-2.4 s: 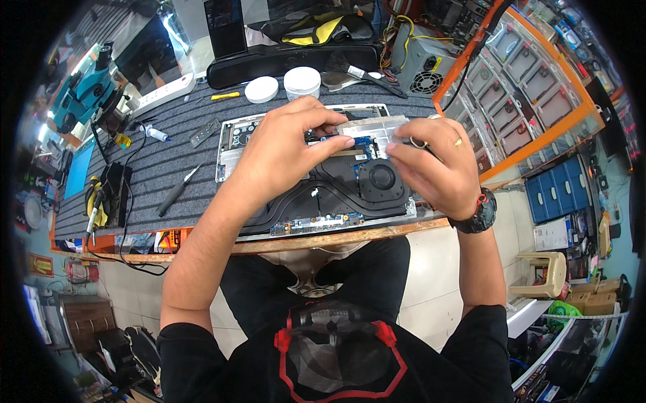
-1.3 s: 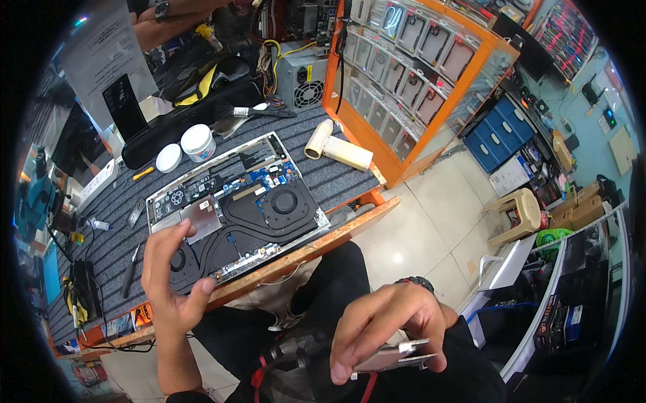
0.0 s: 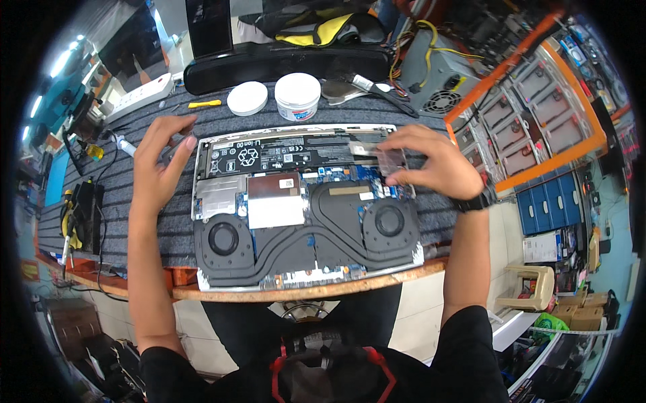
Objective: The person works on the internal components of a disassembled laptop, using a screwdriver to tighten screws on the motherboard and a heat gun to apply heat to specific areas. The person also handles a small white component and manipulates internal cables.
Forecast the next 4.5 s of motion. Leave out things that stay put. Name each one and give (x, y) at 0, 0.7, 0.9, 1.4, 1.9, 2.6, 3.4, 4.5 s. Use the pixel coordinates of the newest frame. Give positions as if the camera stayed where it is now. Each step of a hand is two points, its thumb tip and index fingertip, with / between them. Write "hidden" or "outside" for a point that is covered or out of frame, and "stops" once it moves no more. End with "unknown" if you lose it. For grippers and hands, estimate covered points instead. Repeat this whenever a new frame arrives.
silver metal shield plate: (384, 157) (381, 176) stops
black-handled screwdriver: (148, 226) (148, 226) (148, 226) (148, 226) (148, 226) (148, 226) (148, 226) (499, 175)
left hand: (191, 140)/(192, 121) (193, 171)/(195, 143) (192, 171)/(194, 144) (192, 174)/(196, 146) (184, 176)/(186, 150) (178, 175)/(182, 153) (154, 166)/(151, 160) (370, 196)/(366, 154)
right hand: (391, 184)/(383, 147) (403, 215)/(390, 171) (398, 211)/(386, 172) (397, 211)/(388, 172) (403, 185)/(397, 164) (398, 195)/(390, 171) (432, 141)/(427, 126) (527, 166)/(505, 155)

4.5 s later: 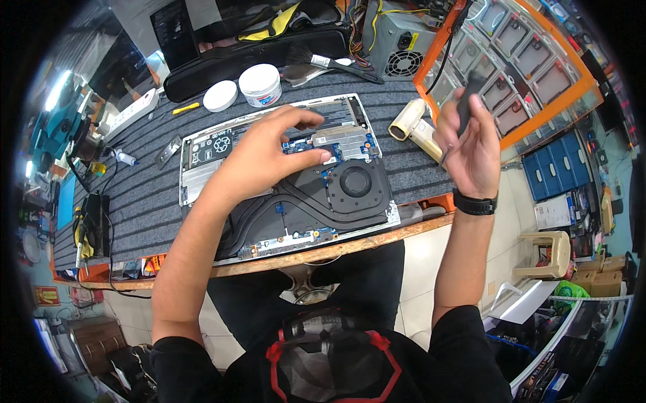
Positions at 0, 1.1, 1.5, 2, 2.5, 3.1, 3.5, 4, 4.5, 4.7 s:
silver metal shield plate: (343, 139) (351, 137) (346, 138) (326, 121) (325, 122) (324, 123) (327, 123) (331, 127) (334, 128) (339, 130)
black-handled screwdriver: (461, 116) (406, 132) (418, 127) (395, 123) (394, 126) (395, 126) (388, 126) (389, 129) (381, 139) (380, 133)
left hand: (326, 159)/(319, 122) (350, 151)/(349, 121) (347, 130)/(348, 122) (326, 112)/(328, 103) unknown
right hand: (483, 96)/(454, 90) (396, 124)/(378, 126) (418, 120)/(413, 103) (385, 127)/(399, 107) (380, 135)/(394, 110) (374, 136)/(397, 114) (369, 142)/(387, 101) (373, 142)/(388, 96) (372, 128)/(381, 113) (374, 123)/(371, 106)

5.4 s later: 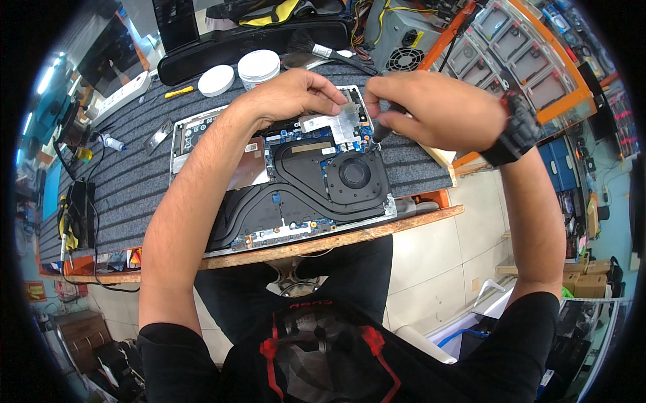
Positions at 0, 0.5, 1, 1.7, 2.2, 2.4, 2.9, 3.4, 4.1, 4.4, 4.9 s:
silver metal shield plate: (336, 123) (334, 122) (343, 129) (343, 133) (347, 135) (346, 136) (356, 137) (356, 135) (346, 136) stops
black-handled screwdriver: (383, 128) (380, 122) (445, 140) (439, 170) (429, 175) (429, 175) (430, 177) (433, 172) stops
left hand: (339, 112)/(342, 103) (336, 113)/(340, 105) (344, 120)/(348, 112) (344, 122)/(348, 115) (347, 128)/(349, 117) (347, 126)/(347, 114) (347, 149)/(351, 136) (343, 146)/(349, 134) (343, 128)/(356, 119) (329, 134)/(344, 125) (305, 132)/(326, 119)
right hand: (371, 124)/(371, 101) (383, 126)/(373, 100) (457, 144)/(465, 123) (453, 173)/(464, 155) (443, 177)/(454, 161) (443, 177)/(453, 160) (443, 179)/(454, 162) (447, 175)/(457, 157) stops

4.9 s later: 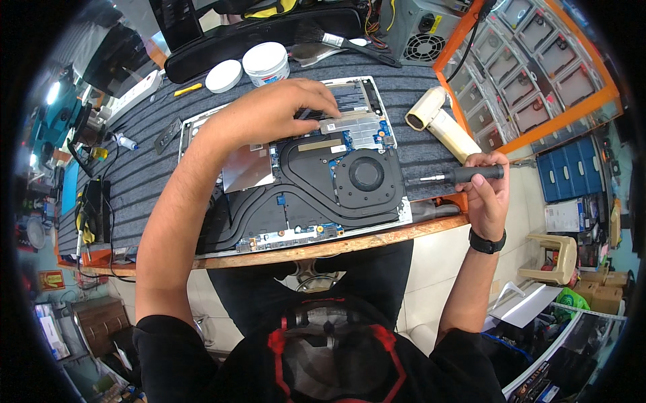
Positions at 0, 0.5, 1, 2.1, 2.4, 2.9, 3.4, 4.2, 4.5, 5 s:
black-handled screwdriver: (460, 175) (460, 175) (460, 175) (453, 133) (456, 134) (457, 134) (425, 121) (396, 108) (396, 111) (399, 114)
left hand: (316, 127)/(338, 113) (316, 128)/(332, 116) (358, 145)/(367, 128) (365, 140)/(375, 120) (365, 139)/(378, 119) unknown
right hand: (476, 178)/(487, 156) (475, 178)/(487, 156) (476, 178)/(488, 157) (473, 133)/(493, 104) (478, 134)/(496, 109) (476, 134)/(496, 108) (425, 129)/(454, 80) (393, 127)/(392, 68) (386, 131)/(397, 67) (392, 130)/(405, 67)

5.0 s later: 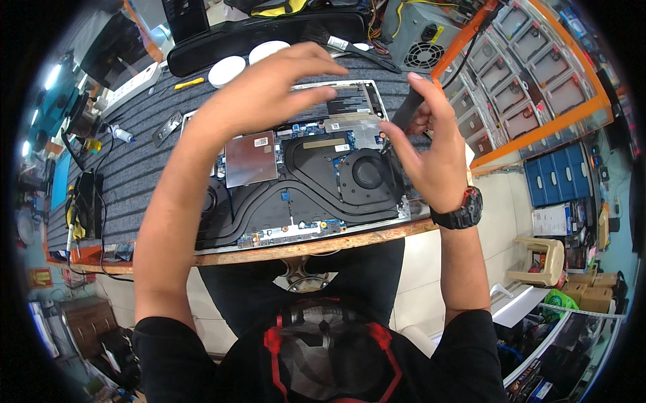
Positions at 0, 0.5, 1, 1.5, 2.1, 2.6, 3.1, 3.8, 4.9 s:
black-handled screwdriver: (404, 117) (421, 118) (423, 116) (431, 115) (343, 171) (331, 176) (333, 163) (359, 83) (332, 83)
left hand: (328, 99)/(343, 75) (170, 137)/(174, 114) (170, 163)/(171, 152) (172, 164)/(171, 158) (229, 212)/(228, 205) (227, 206)/(237, 195) (242, 205)/(253, 186) (134, 187)/(133, 175) (138, 190)/(137, 177)
right hand: (395, 131)/(413, 74) (410, 130)/(443, 78) (423, 125)/(451, 77) (424, 120)/(488, 74) (343, 186)/(452, 99) (333, 191)/(441, 108) (326, 186)/(462, 93) (358, 96)/(390, 39) (326, 104)/(331, 41)

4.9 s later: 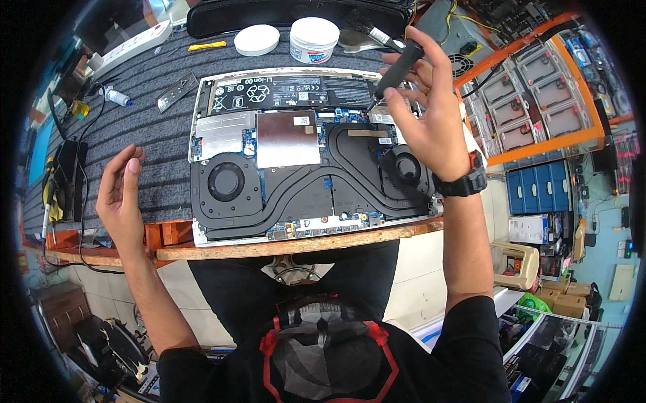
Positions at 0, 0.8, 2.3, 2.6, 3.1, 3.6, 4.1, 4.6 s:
black-handled screwdriver: (394, 76) (403, 71) (543, 164) (503, 107) (455, 87) (452, 87) (446, 86) (448, 93)
left hand: (132, 164)/(131, 148) (181, 138)/(181, 127) (487, 139)/(472, 124) (297, 47)/(283, 28) (115, 127)/(115, 115) (119, 125)/(121, 113) (119, 126)/(123, 115) (123, 125)/(129, 115)
right hand: (379, 94)/(406, 35) (390, 86)/(414, 29) (552, 185)/(592, 176) (497, 114)/(533, 90) (447, 100)/(483, 61) (446, 101)/(477, 58) (439, 96)/(464, 52) (463, 80)/(464, 71)

